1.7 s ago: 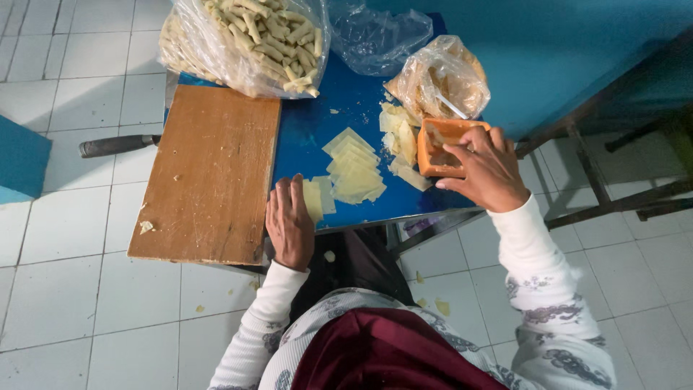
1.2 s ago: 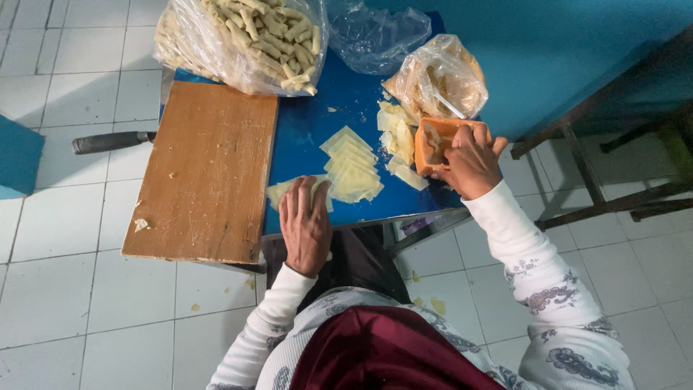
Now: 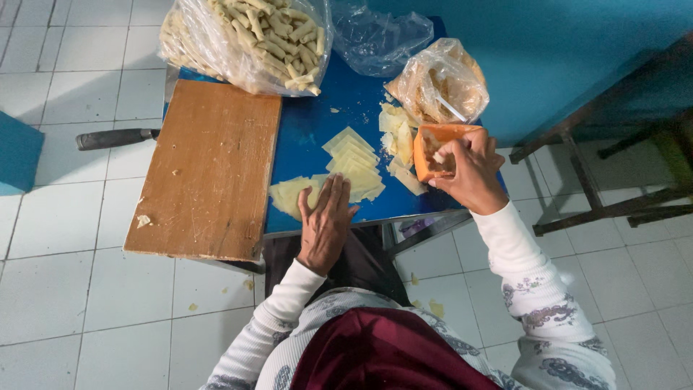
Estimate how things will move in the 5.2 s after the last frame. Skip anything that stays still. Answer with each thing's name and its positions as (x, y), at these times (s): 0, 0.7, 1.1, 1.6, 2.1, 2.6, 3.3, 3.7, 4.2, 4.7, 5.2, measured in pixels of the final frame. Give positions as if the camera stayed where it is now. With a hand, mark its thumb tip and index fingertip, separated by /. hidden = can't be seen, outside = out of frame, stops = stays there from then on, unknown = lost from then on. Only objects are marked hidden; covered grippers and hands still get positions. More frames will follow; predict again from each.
left hand: (354, 208)/(345, 180) (359, 215)/(346, 181) (364, 207)/(352, 184) (374, 210)/(359, 190) (367, 205)/(356, 188) (366, 205)/(361, 190) (369, 200)/(354, 172) (369, 201)/(353, 172) (356, 187)/(350, 173) (351, 196)/(334, 184) (341, 195)/(336, 189)
right hand: (433, 186)/(445, 153) (386, 177)/(365, 156) (387, 188)/(353, 168) (395, 158)/(362, 137) (446, 192)/(450, 179) (424, 184)/(409, 160) (398, 164)/(370, 143) (389, 163)/(361, 144) (462, 108)/(458, 107) (470, 102)/(468, 101) (476, 103)/(473, 101)

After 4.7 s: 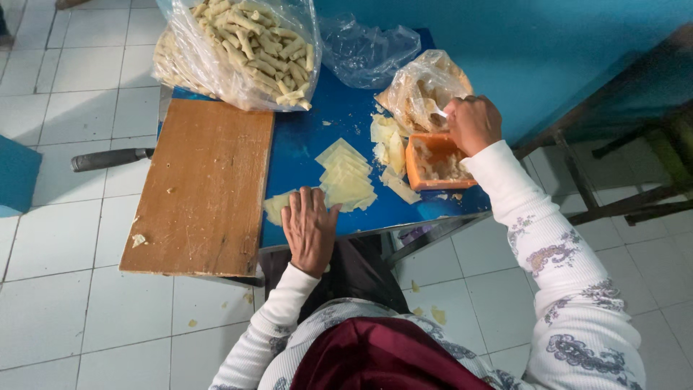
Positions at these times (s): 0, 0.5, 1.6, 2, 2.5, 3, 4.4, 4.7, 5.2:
white plastic spoon: (440, 112) (441, 111) (369, 168) (361, 187) (386, 156) (438, 117) (357, 187) (378, 169) (401, 147)
left hand: (337, 207)/(320, 196) (327, 206)/(322, 201) (324, 199)/(319, 182) (328, 195)/(323, 176) (325, 195)/(321, 178) (325, 200)/(321, 182) (327, 194)/(323, 171) (328, 194)/(325, 171) (341, 207)/(333, 178)
right hand: (450, 115)/(448, 114) (455, 115)/(453, 113) (387, 171)/(384, 169) (387, 201)/(376, 186) (390, 165)/(394, 159) (449, 125)/(448, 122) (381, 187)/(373, 183) (396, 171)/(394, 168) (418, 122)/(409, 113)

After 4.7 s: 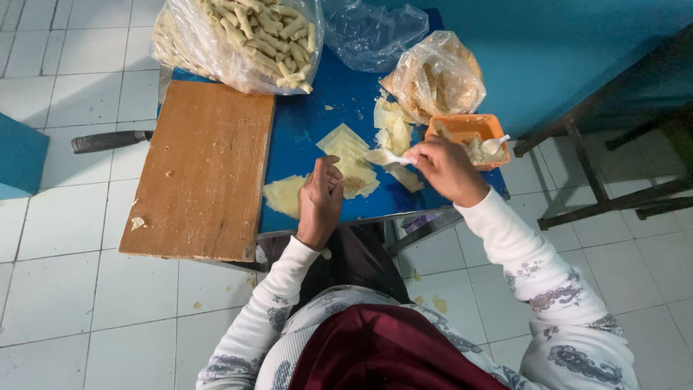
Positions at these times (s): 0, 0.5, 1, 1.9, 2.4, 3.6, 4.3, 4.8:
white plastic spoon: (394, 158) (420, 134) (449, 108) stops
pale yellow spring roll wrapper: (357, 182) (357, 182) (361, 179) (356, 184) (354, 181) (351, 175) (351, 159) (366, 122)
left hand: (339, 184)/(336, 160) (353, 199)/(345, 167) (353, 195)/(347, 170) (357, 198)/(352, 178) (347, 178)/(348, 176) (348, 180)/(345, 168) (353, 200)/(351, 175) (369, 211)/(364, 179)
right hand: (412, 159)/(410, 157) (437, 107)/(427, 96) (379, 182)/(380, 172) (368, 181)/(362, 176) (367, 184)/(360, 176) (362, 174)/(357, 164) (366, 163)/(348, 145) (368, 122)/(362, 112)

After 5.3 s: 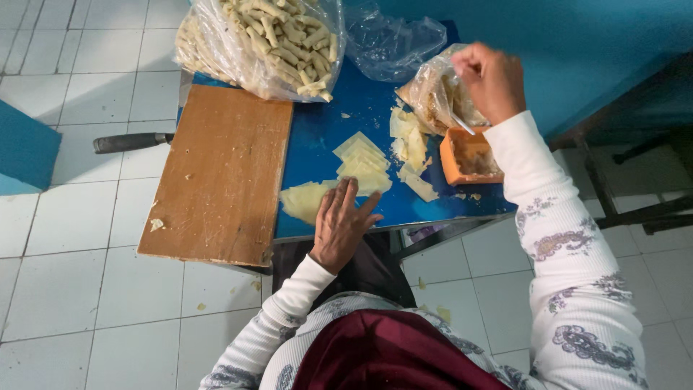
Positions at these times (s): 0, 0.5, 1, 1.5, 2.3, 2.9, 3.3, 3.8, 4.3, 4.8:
white plastic spoon: (461, 122) (456, 120) (459, 101) (455, 104) (387, 190) (391, 182) (424, 153) (465, 117) stops
left hand: (378, 217)/(376, 190) (353, 196)/(338, 183) (351, 192)/(347, 187) (350, 199)/(348, 178) (347, 198)/(338, 167) (354, 188)/(343, 163) (364, 205)/(354, 180) (358, 193)/(359, 188) (360, 200)/(359, 191) (358, 183)/(360, 180)
right hand: (454, 64)/(454, 61) (454, 120)/(457, 120) (470, 101)/(468, 101) (458, 101)/(455, 103) (400, 191)/(399, 185) (418, 194)/(412, 187) (488, 96)/(487, 99) (389, 206)/(393, 196) (377, 197)/(372, 187) (373, 185)/(372, 178)

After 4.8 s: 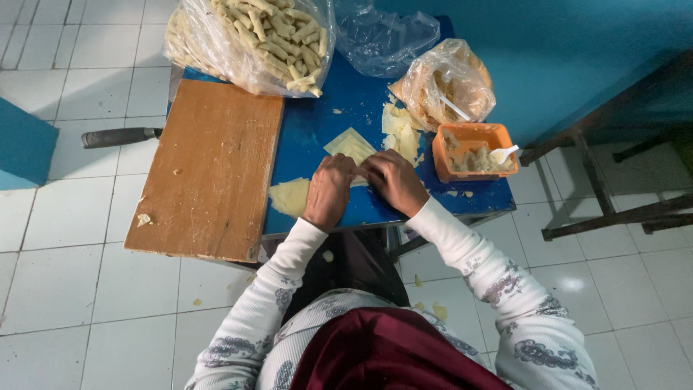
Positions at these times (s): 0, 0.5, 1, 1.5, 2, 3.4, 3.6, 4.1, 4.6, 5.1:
white plastic spoon: (455, 108) (455, 108) (455, 108) (455, 108) (455, 108) (451, 103) (449, 109) (467, 104) (381, 168) (372, 175)
pale yellow spring roll wrapper: (358, 174) (356, 175) (355, 172) (352, 166) (349, 156) hidden hidden hidden hidden hidden
left hand: (352, 172)/(354, 169) (353, 174)/(353, 173) (350, 166)/(348, 165) (350, 174)/(347, 162) (363, 201)/(357, 175) (368, 205)/(367, 176) (369, 205)/(368, 176) (355, 189)/(352, 172) (341, 182)/(329, 173) (335, 174)/(331, 169)
right hand: (367, 175)/(366, 168) (364, 184)/(362, 175) (364, 175)/(364, 167) (373, 174)/(358, 157) (357, 161)/(350, 150) (462, 101)/(460, 104) (456, 102)/(455, 108) (479, 106)/(481, 102) (392, 164)/(392, 162) (401, 181)/(389, 169)

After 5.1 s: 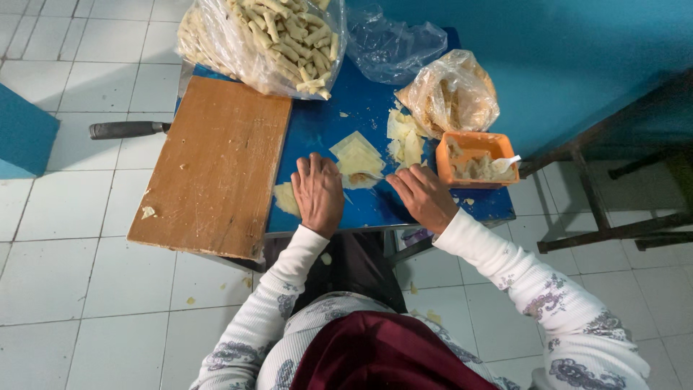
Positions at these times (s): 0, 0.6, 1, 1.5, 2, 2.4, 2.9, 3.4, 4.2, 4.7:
white plastic spoon: (375, 179) (463, 103) (459, 118) (459, 118) (459, 118) (459, 118) (459, 118) (459, 118) (459, 118) hidden
pale yellow spring roll wrapper: (360, 169) (360, 169) (360, 169) (361, 172) (360, 176) (359, 172) (356, 172) (357, 169) (357, 151) hidden
left hand: (337, 176)/(333, 171) (339, 174)/(339, 165) (339, 170)/(338, 159) (344, 169)/(343, 153) (359, 194)/(356, 173) (347, 168)/(352, 165) (351, 169)/(351, 166) (345, 163)/(348, 157) (359, 192)/(363, 171) (365, 197)/(367, 170)
right hand: (403, 186)/(392, 173) (472, 96)/(473, 97) (379, 175)/(382, 166) (375, 172)/(377, 167) (379, 178)/(371, 170) (368, 169)/(364, 164) (363, 173)/(363, 165) (371, 177)/(364, 164) (358, 155)/(350, 132) unknown

